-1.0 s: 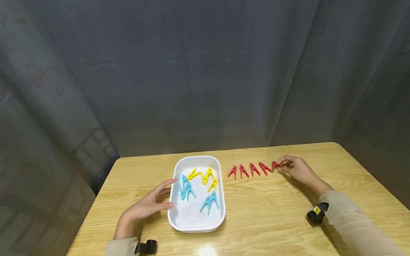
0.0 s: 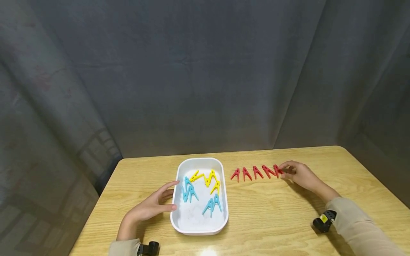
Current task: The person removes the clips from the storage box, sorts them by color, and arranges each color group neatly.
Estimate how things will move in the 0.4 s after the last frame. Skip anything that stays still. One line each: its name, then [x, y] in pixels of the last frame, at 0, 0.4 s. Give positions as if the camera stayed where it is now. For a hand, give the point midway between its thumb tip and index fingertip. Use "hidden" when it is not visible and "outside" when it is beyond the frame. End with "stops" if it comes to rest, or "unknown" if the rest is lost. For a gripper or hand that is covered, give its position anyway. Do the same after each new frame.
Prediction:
right hand: [284, 174] [272, 172]

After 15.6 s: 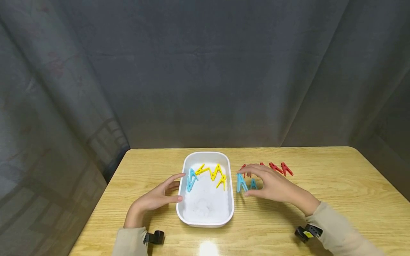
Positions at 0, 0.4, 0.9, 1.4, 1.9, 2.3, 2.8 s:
light blue clothespin: hidden [254, 184] [265, 184] stops

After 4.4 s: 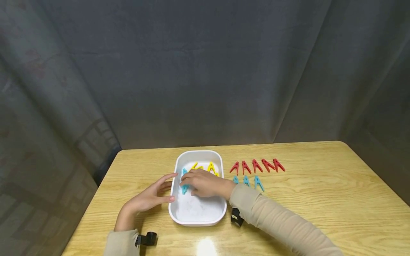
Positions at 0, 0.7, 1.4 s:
light blue clothespin: [184, 188] [187, 191] [195, 185]
right hand: [187, 192] [187, 196] [195, 190]

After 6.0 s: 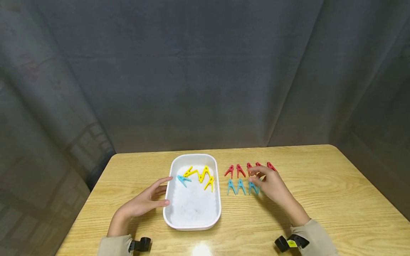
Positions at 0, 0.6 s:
right hand: [252, 176] [232, 181]

